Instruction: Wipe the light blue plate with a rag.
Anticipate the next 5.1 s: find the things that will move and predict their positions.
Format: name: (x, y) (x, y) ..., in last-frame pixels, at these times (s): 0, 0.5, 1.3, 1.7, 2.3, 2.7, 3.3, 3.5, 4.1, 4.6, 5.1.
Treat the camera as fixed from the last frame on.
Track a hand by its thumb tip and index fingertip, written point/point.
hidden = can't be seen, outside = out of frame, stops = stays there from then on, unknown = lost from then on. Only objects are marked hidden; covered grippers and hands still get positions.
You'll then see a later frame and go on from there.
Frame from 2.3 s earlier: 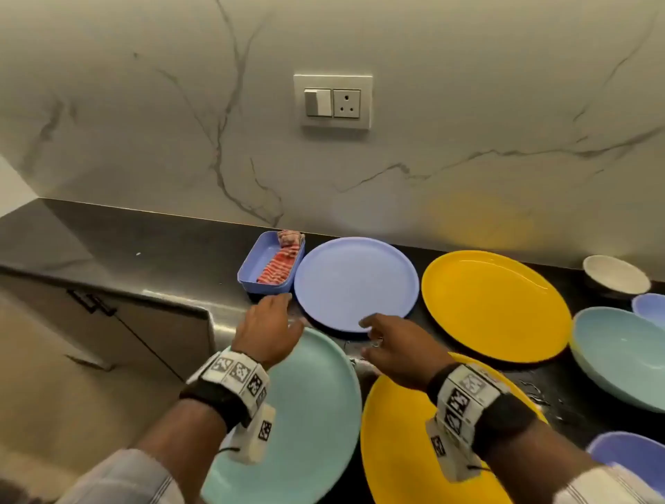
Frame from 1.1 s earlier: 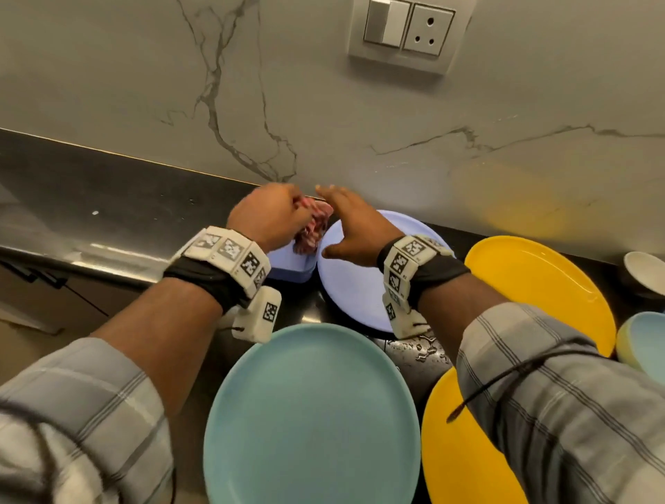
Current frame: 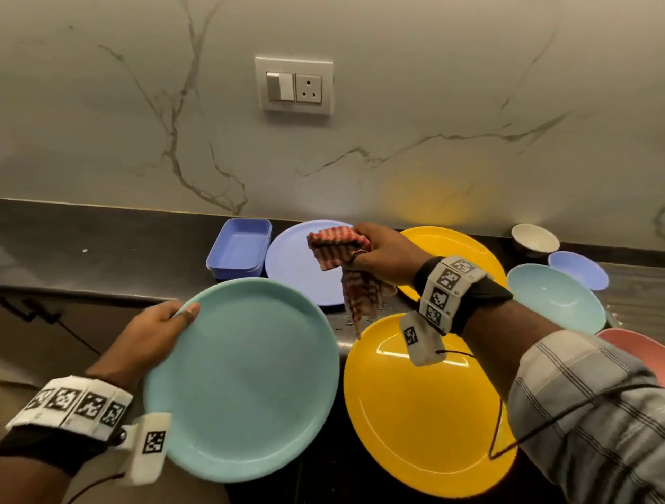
red checked rag: (345, 260) (464, 222) (509, 183) (525, 174) (521, 194) (532, 253) (535, 219) (493, 300) (458, 244) (475, 351) (444, 353)
light blue plate: (243, 379) (369, 300) (500, 279) (502, 269) (482, 275) (498, 287) (488, 282) (478, 252) (498, 279) (453, 282) (461, 272)
left hand: (203, 305)/(197, 327) (303, 234)/(319, 250) (469, 207)/(465, 218) (460, 189)/(465, 208) (427, 197)/(451, 217) (459, 198)/(466, 213) (439, 209)/(458, 205) (430, 192)/(427, 187) (438, 212)/(448, 215) (394, 210)/(406, 202) (399, 202)/(406, 194)
right hand: (343, 260)/(345, 247) (474, 216)/(467, 184) (497, 226)/(495, 192) (525, 215)/(524, 177) (533, 229)/(525, 176) (440, 276)/(441, 226) (547, 246)/(540, 211) (504, 317)/(492, 294) (441, 279)/(445, 229) (491, 355)/(476, 346) (460, 368)/(435, 353)

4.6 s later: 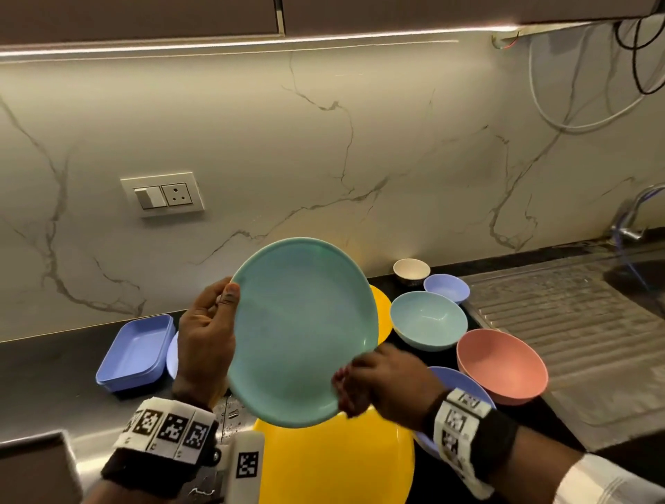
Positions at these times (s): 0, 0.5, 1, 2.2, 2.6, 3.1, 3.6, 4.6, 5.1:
red checked rag: (346, 389) (309, 400) (346, 301) (381, 345) (398, 327) (289, 251) (349, 211) (308, 227) (256, 296)
light blue plate: (301, 333) (301, 323) (304, 339) (298, 317) (286, 318) (319, 332) (309, 314) (311, 316) (314, 322)
left hand: (228, 288)/(239, 278) (225, 281)/(233, 273) (231, 293)/(238, 283) (225, 308)/(229, 298) (227, 318)/(225, 291) (288, 311)/(283, 289) (294, 304)/(271, 276) (280, 296)/(284, 274) (227, 281)/(277, 276)
right hand: (360, 388)/(345, 384) (328, 409)/(301, 403) (362, 309)/(348, 290) (363, 307)/(349, 286) (394, 313)/(393, 292) (311, 268)/(282, 245) (353, 220)/(340, 210) (331, 241)/(308, 216) (260, 309)/(255, 302)

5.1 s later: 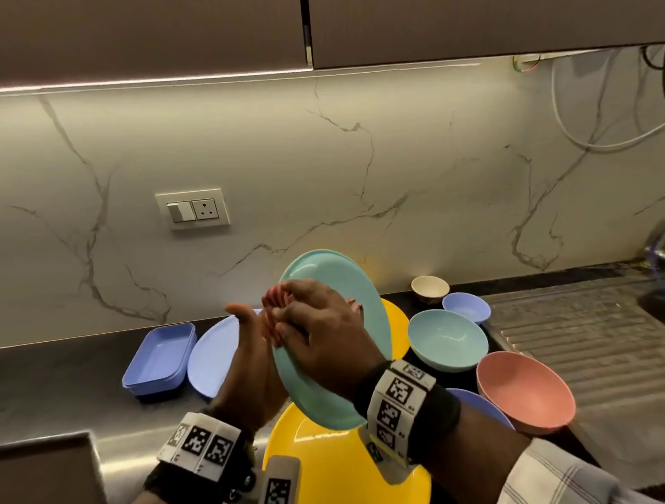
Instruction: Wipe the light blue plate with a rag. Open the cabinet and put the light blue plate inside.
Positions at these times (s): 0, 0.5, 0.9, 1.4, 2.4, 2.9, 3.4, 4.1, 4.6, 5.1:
red checked rag: (277, 310) (346, 369) (396, 279) (288, 305) (332, 361) (371, 283) (356, 353) (308, 443) (298, 501) (298, 501)
light blue plate: (332, 338) (303, 318) (308, 338) (323, 342) (297, 335) (289, 336) (266, 330) (218, 336) (239, 373) (263, 343)
left hand: (253, 295)/(297, 291) (244, 298)/(268, 283) (231, 312)/(260, 298) (253, 310)/(295, 292) (235, 314)/(254, 301) (196, 320)/(227, 303) (173, 331)/(212, 306) (187, 339)/(195, 322) (228, 428)/(241, 395) (264, 393)/(272, 375)
right hand: (281, 323)/(276, 316) (337, 415)/(316, 417) (394, 282)/(397, 253) (301, 333)/(290, 293) (356, 381)/(335, 352) (399, 289)/(374, 257) (362, 357)/(360, 333) (332, 418)/(309, 401) (318, 351)/(317, 329) (373, 145)/(373, 78)

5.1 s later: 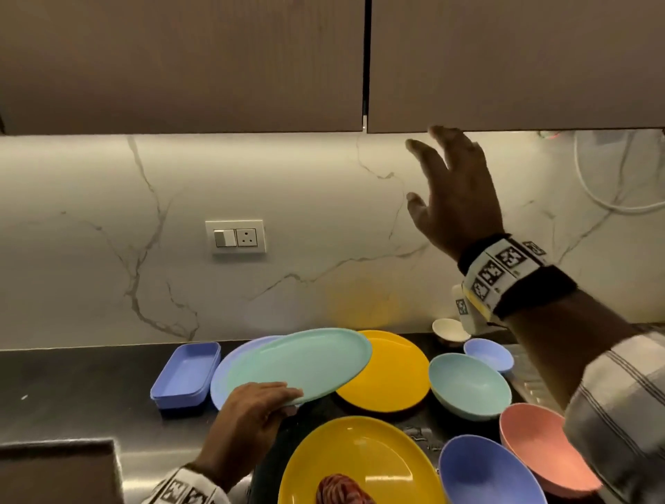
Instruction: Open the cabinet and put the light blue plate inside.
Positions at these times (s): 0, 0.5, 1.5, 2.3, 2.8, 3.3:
light blue plate: (298, 367) (325, 407) (325, 396) stops
brown cabinet door with label: (182, 64) (182, 64) (217, 52) outside outside outside
plain brown cabinet door: (516, 63) (516, 63) (529, 50) hidden outside outside
left hand: (293, 417)/(301, 400) (320, 491)/(336, 467) (300, 154)/(288, 72) (262, 127)/(253, 35) unknown
right hand: (414, 198)/(418, 145) (428, 197)/(419, 145) (437, 115)/(416, 56) (463, 133)/(480, 40) unknown

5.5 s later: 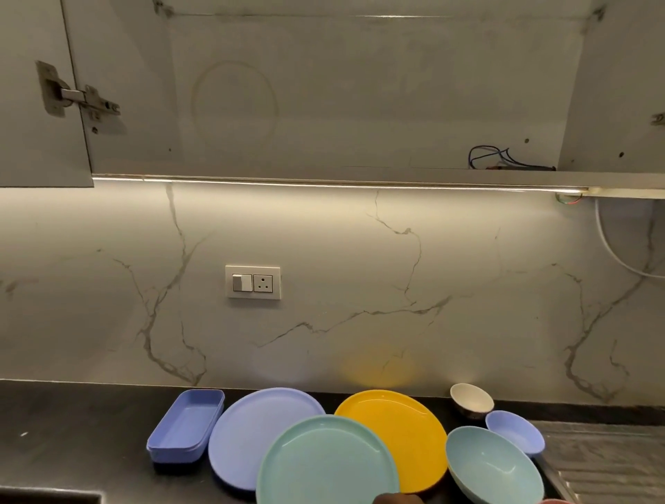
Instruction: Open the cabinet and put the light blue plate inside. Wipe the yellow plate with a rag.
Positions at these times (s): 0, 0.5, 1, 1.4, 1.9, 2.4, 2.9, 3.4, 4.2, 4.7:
light blue plate: (327, 471) (327, 471) (312, 401) (268, 193) (213, 66) (198, 135) (188, 142) (174, 141) hidden hidden

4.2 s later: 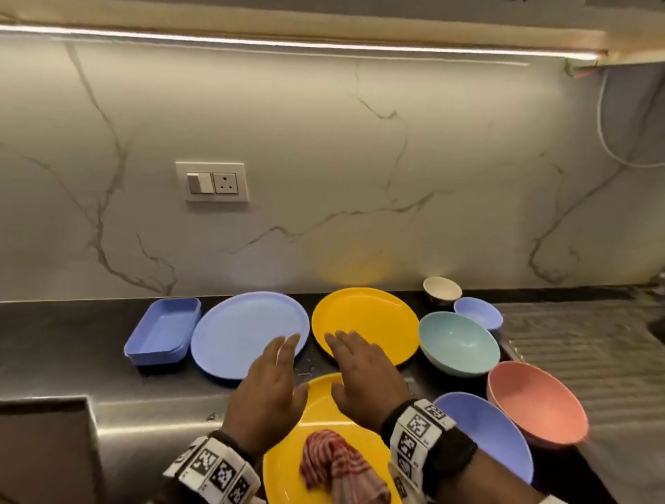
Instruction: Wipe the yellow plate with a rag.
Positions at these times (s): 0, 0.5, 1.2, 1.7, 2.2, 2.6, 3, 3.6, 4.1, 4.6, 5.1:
red checked rag: (340, 468) (340, 468) (329, 471) (340, 441) (363, 330) (352, 303) (309, 312) (286, 330) (291, 366) (331, 276) (353, 277)
yellow plate: (335, 449) (335, 449) (355, 466) (342, 440) (336, 382) (344, 371) (355, 360) (356, 364) (341, 355) (327, 360) (323, 359)
left hand: (308, 387)/(295, 334) (323, 427)/(306, 372) (297, 443)/(280, 403) (276, 398)/(276, 424) (257, 338)/(274, 341) (276, 334)/(284, 321) (292, 333)/(299, 306) (285, 339)/(292, 312) (278, 330)/(283, 303) (247, 309)/(262, 296) (252, 311)/(262, 292)
right hand: (333, 378)/(327, 328) (340, 418)/(346, 360) (346, 458)/(324, 440) (361, 423)/(330, 397) (383, 318)/(370, 294) (342, 318)/(354, 290) (314, 331)/(303, 296) (307, 351)/(286, 316) (300, 378)/(277, 349) (358, 291)/(332, 266) (371, 294)/(350, 278)

